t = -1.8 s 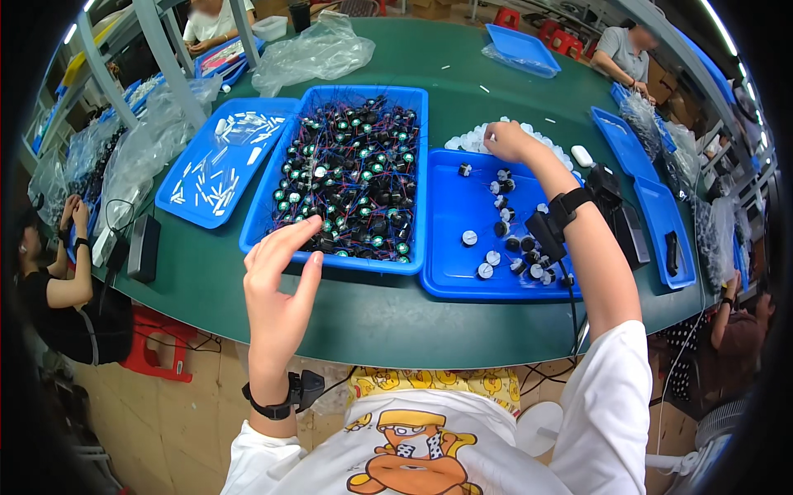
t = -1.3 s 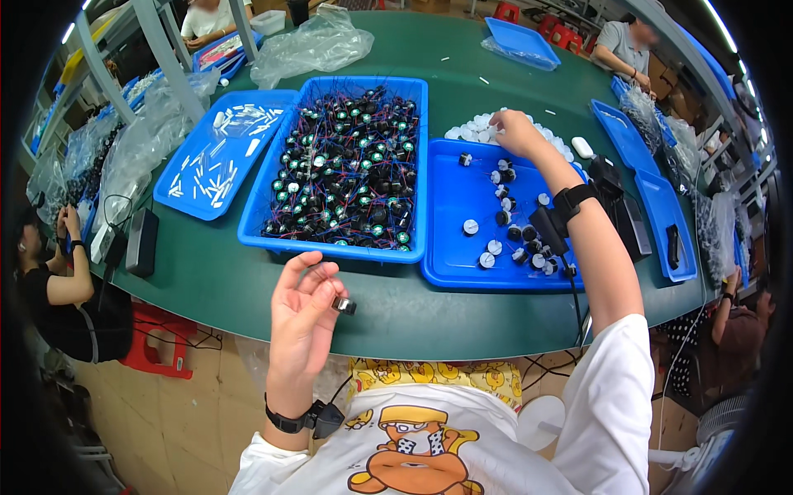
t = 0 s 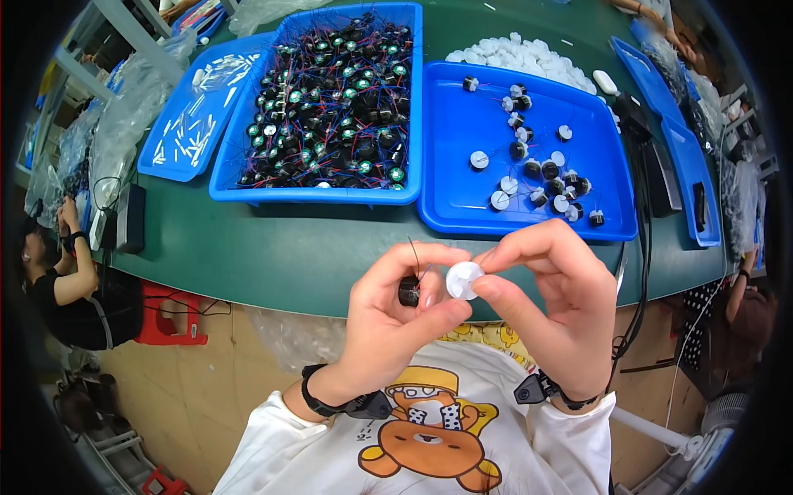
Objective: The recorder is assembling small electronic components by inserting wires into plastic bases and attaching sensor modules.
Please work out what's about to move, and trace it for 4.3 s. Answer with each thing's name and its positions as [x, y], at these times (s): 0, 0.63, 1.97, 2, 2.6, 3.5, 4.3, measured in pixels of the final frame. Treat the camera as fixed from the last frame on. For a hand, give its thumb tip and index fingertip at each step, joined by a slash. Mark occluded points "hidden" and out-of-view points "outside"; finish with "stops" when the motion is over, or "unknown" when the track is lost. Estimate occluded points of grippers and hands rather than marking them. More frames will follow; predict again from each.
black round sensor module with wires: [409, 292] hidden [475, 346] [475, 345] [488, 361] hidden hidden
white round plastic base: [465, 281] [449, 278] [401, 273] [403, 274] [421, 285] [440, 320] [433, 337]
left hand: [466, 308]/[456, 246] [435, 289]/[446, 254] [406, 293]/[389, 253] [408, 292]/[388, 252] [407, 293]/[422, 259] [423, 313]/[448, 292] [418, 326]/[441, 321]
right hand: [481, 286]/[492, 259] [485, 313]/[495, 287] [466, 338]/[474, 317] [467, 337]/[475, 315] [464, 343]/[472, 326] [470, 352]/[482, 330] [474, 349]/[472, 332]

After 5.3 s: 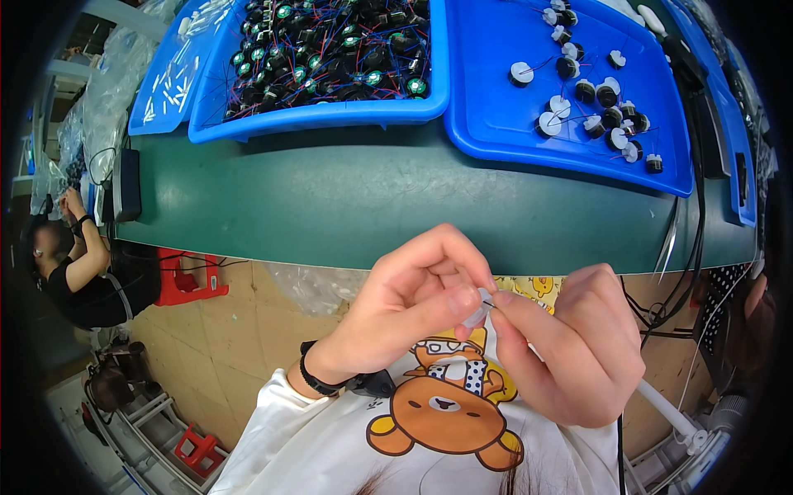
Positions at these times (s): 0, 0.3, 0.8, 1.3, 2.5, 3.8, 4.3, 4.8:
black round sensor module with wires: hidden hidden hidden [565, 331] [540, 333] [538, 345] [529, 346] [518, 331]
white round plastic base: [477, 308] [478, 310] [485, 310] [472, 312] hidden [475, 314] [484, 313] [493, 312]
left hand: [468, 295]/[481, 283] [472, 302]/[481, 270] [476, 307]/[479, 285] [469, 299]/[474, 281] [480, 290]/[478, 286] [476, 286]/[476, 289] [480, 292]/[482, 291] [492, 315]/[489, 287]
right hand: [508, 311]/[509, 296] [510, 309]/[521, 305] [500, 327]/[511, 301] [525, 321]/[525, 298] [506, 323]/[510, 300] [512, 358]/[528, 319] [506, 365]/[517, 323] [490, 357]/[519, 307]

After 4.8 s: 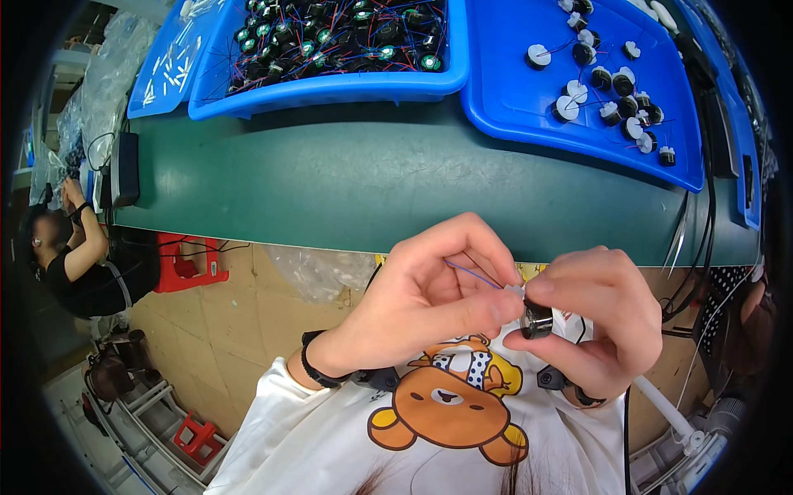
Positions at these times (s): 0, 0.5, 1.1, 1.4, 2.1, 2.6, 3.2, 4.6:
black round sensor module with wires: [537, 321] [546, 320] [546, 312] [544, 316] [539, 321] [534, 312] [532, 307] [524, 330]
white round plastic base: [513, 299] [520, 302] [522, 302] [523, 302] [521, 307] [519, 302] [520, 297] [535, 317]
left hand: [514, 303]/[507, 274] [513, 311]/[512, 269] [514, 323]/[508, 273] [512, 326]/[510, 275] [508, 340]/[508, 289] [505, 333]/[504, 293] [503, 316]/[505, 288] [504, 336]/[524, 295]
right hand: [505, 348]/[540, 295] [517, 336]/[546, 292] [521, 331]/[550, 290] [526, 328]/[546, 295] [528, 329]/[542, 300] [519, 332]/[540, 296] [511, 322]/[537, 288] [514, 326]/[547, 288]

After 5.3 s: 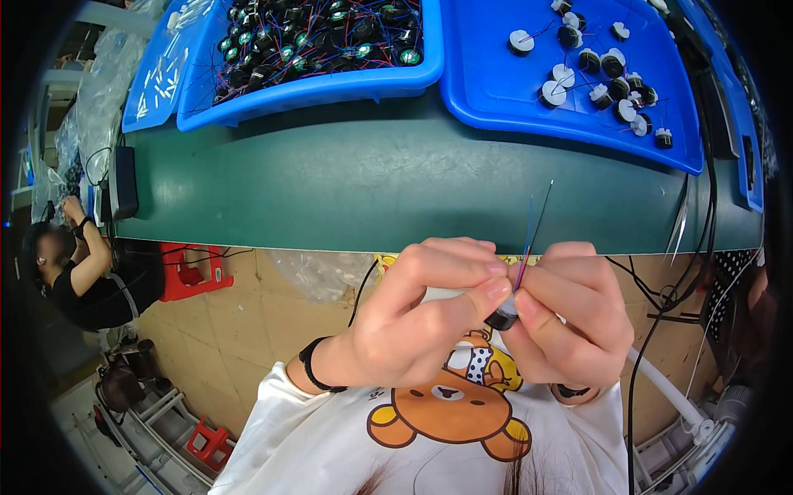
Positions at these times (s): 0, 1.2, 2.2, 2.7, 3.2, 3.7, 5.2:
black round sensor module with wires: [501, 318] [501, 291] [503, 271] [503, 267] [501, 275] [498, 282] [501, 313]
white round plastic base: [507, 306] [502, 273] [510, 258] [510, 253] [506, 259] [503, 268] [512, 317]
left hand: [486, 305]/[507, 291] [481, 300]/[480, 252] [518, 298]/[511, 249] [523, 290]/[510, 250] [487, 277]/[526, 254] [488, 288]/[527, 263] [507, 327]/[523, 329]
right hand: [500, 308]/[523, 311] [494, 292]/[521, 266] [502, 272]/[507, 235] [509, 263]/[507, 229] [485, 291]/[550, 225] [486, 285]/[514, 264] [521, 296]/[535, 288]

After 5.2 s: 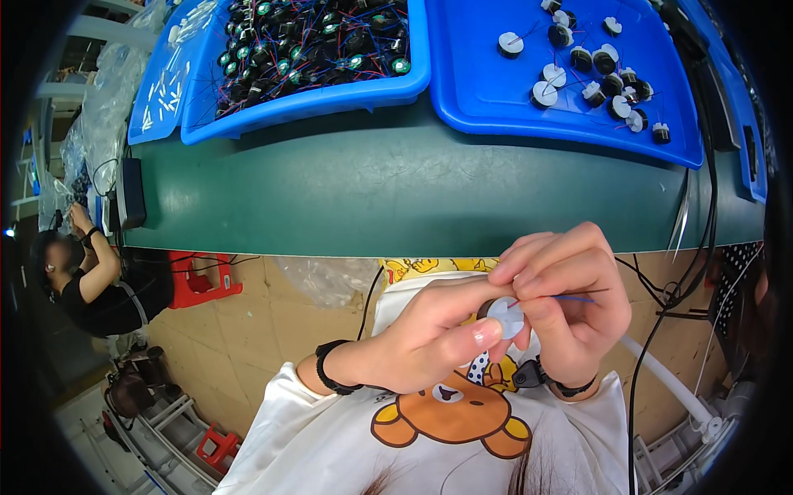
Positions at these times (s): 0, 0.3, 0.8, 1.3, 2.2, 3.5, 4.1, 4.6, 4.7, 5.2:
black round sensor module with wires: [493, 313] [495, 307] [504, 306] [503, 307] [501, 294] [490, 287] [485, 294] [486, 283] [479, 271] [420, 107]
white round plastic base: [504, 317] [505, 310] [508, 295] [498, 291] [506, 281] [495, 275] [486, 277] [481, 270] [476, 257] [427, 99]
left hand: [497, 326]/[518, 328] [497, 311]/[514, 339] [481, 282]/[517, 314] [470, 295]/[519, 317] [496, 306]/[519, 293] [499, 302]/[503, 290] [453, 287]/[487, 318] [469, 274]/[510, 284] [465, 262]/[505, 260] [433, 117]/[446, 78]
right hand: [513, 295]/[525, 287] [514, 285]/[525, 276] [477, 324]/[503, 269] [485, 320]/[504, 279] [487, 305]/[522, 275] [485, 297]/[517, 273] [471, 305]/[505, 258] [481, 299]/[502, 259] [479, 294]/[504, 241] [508, 229]/[509, 198]

